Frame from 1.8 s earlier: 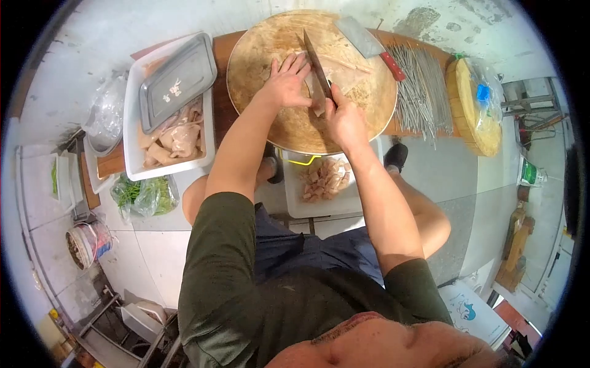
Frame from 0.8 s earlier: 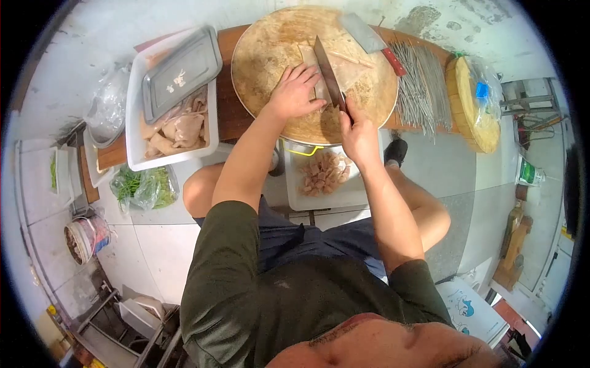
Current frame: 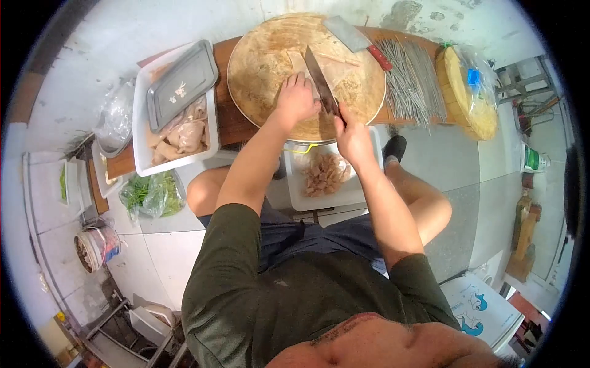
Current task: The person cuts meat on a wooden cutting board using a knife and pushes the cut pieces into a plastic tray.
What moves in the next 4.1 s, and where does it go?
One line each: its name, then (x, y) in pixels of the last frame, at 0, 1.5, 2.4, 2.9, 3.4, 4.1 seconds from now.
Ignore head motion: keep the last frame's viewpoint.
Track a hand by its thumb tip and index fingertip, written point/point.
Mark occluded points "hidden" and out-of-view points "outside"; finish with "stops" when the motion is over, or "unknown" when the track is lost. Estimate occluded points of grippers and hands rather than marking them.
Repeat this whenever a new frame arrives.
dark-handled cleaver: (323, 86) (316, 113) (312, 98) (311, 120) (305, 111) (301, 124)
strip of pale meat: (301, 66) (292, 91) (295, 87) (290, 98) (286, 95) (281, 105)
left hand: (316, 102)/(306, 79) (291, 105)/(295, 97) (291, 107)/(295, 98) (285, 111)/(287, 105) (283, 113)/(285, 108) (279, 118)/(279, 115)
right hand: (336, 118)/(340, 104) (340, 154)/(338, 137) (334, 127)/(332, 113) (337, 157)/(334, 140) (330, 145)/(327, 129) (332, 159)/(328, 142)

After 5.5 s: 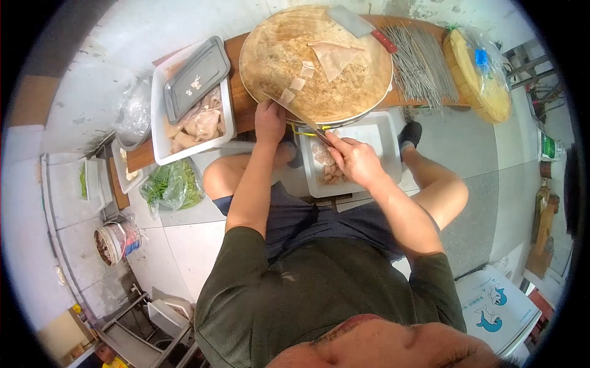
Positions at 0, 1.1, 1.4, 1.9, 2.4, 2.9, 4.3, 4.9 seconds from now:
dark-handled cleaver: (300, 115) (307, 101) (314, 115) (302, 116) (296, 108) (340, 94) (386, 130) (386, 117)
left hand: (282, 107)/(282, 101) (277, 105)/(275, 98) (282, 106)/(280, 100) (282, 107)/(281, 102) (283, 107)/(279, 98) (302, 68)/(301, 65) (329, 76)/(325, 70) (339, 63)/(336, 53)
right hand: (332, 151)/(328, 134) (332, 134)/(332, 118) (343, 152)/(343, 135) (337, 153)/(333, 138) (323, 138)/(320, 121) (364, 128)/(361, 119) (402, 180)/(406, 166) (408, 161)/(407, 148)

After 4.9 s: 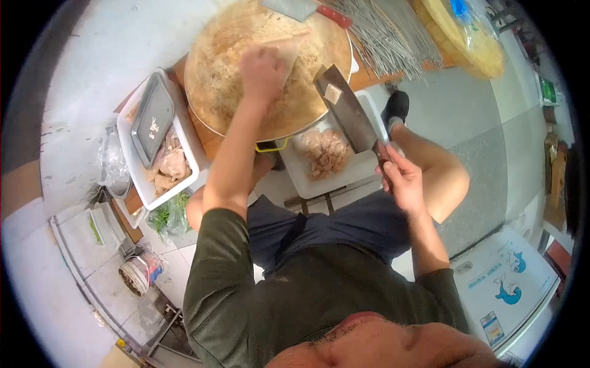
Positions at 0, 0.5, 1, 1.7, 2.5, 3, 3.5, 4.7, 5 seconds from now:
dark-handled cleaver: (350, 113) (366, 145) (295, 73) (271, 57) (266, 54) (262, 56) (258, 53) (262, 55) (277, 63)
left hand: (283, 62)/(275, 52) (335, 149)/(334, 142) (264, 65)/(260, 54) (264, 62)/(252, 43) (271, 68)/(254, 43) (273, 69)/(254, 43) (274, 70)/(255, 44) (278, 75)/(264, 54) (262, 56)/(254, 43)
right hand: (385, 163)/(383, 145) (393, 201)/(395, 182) (329, 115)/(331, 99) (299, 87)/(303, 74) (293, 82)/(296, 69) (288, 85)/(287, 69) (282, 79)/(280, 62) (287, 85)/(284, 69) (307, 96)/(304, 79)

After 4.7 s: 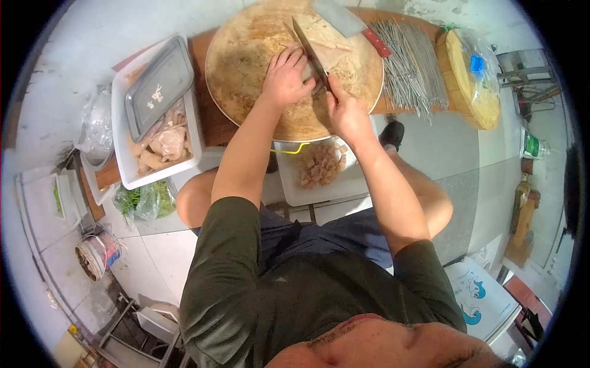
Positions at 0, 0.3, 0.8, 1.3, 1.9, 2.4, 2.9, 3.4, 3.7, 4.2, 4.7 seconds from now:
dark-handled cleaver: (313, 57) (329, 71) (354, 116) (322, 132) (311, 121) (309, 117) (305, 104) (295, 125) (290, 119) (286, 125) (281, 131)
strip of pale meat: hidden (306, 67) (298, 74) (279, 99) (288, 93) (289, 92) (284, 88) (278, 100) (275, 98) (267, 110) (264, 111)
left hand: (313, 80)/(305, 55) (303, 57)/(300, 41) (277, 69)/(275, 66) (257, 111)/(250, 111) (283, 106)/(282, 102) (282, 106)/(284, 99) (279, 104)/(281, 95) (273, 113)/(277, 105) (274, 114)/(276, 108) (264, 121)/(263, 113) (254, 121)/(254, 116)
right hand: (329, 94)/(330, 78) (348, 111)/(348, 94) (376, 168)/(378, 150) (347, 169)/(345, 150) (343, 164)/(341, 146) (339, 159)/(337, 140) (330, 138)/(327, 120) (329, 169)/(326, 150) (322, 157)/(319, 139) (323, 168)/(321, 150) (319, 177)/(316, 159)

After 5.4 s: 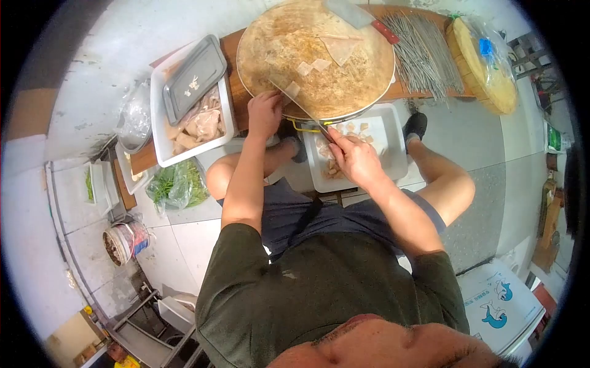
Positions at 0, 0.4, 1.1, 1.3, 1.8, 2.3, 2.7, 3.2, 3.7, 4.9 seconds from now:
dark-handled cleaver: (301, 108) (299, 106) (295, 103) (286, 93) (291, 113) (291, 116) (293, 118) (292, 115) (298, 101) (350, 120)
strip of pale meat: (289, 94) (290, 93) (288, 91) (286, 93) (280, 96) (282, 98) (282, 98) (281, 99) (278, 106) hidden
left hand: (278, 102)/(280, 97) (287, 103)/(288, 97) (287, 104)/(289, 97) (286, 104)/(287, 96) (281, 107)/(279, 99) (280, 110)/(281, 102) (277, 110)/(277, 102) (278, 109)/(278, 104) (278, 111)/(275, 99) (330, 97)/(328, 87)
right hand: (334, 147)/(331, 130) (333, 150)/(330, 132) (329, 142)/(324, 126) (320, 128)/(318, 113) (328, 156)/(324, 138) (327, 159)/(325, 142) (328, 157)/(325, 139) (328, 153)/(323, 136) (329, 136)/(327, 120) (380, 152)/(374, 142)

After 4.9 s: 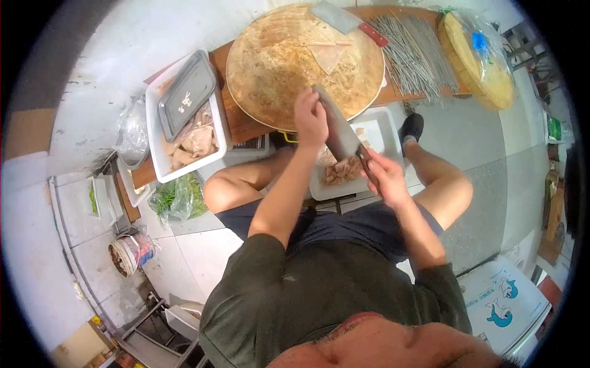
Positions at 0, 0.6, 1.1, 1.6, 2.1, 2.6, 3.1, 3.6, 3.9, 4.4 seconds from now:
dark-handled cleaver: (339, 130) (388, 156) (395, 133) (400, 128) (383, 120) (382, 120) (365, 112) (332, 125) (327, 109) (316, 103)
triangular slab of pale meat: (328, 55) (328, 55) (327, 56) (312, 59) (305, 92) (307, 93) (308, 101) stops
left hand: (319, 107)/(316, 98) (350, 133)/(353, 124) (325, 45)/(319, 42) (299, 56)/(293, 63) (293, 93)/(288, 99) (295, 81)/(293, 81) (295, 85)/(291, 79) (298, 102)/(292, 91) (299, 106)/(290, 93) (301, 106)/(289, 89)
right hand: (371, 162)/(365, 151) (407, 197)/(409, 183) (413, 182)/(414, 170) (415, 178)/(417, 163) (405, 171)/(406, 156) (402, 169)/(404, 154) (389, 165)/(391, 148) (368, 166)/(368, 149) (362, 148)/(363, 131) (348, 140)/(348, 124)

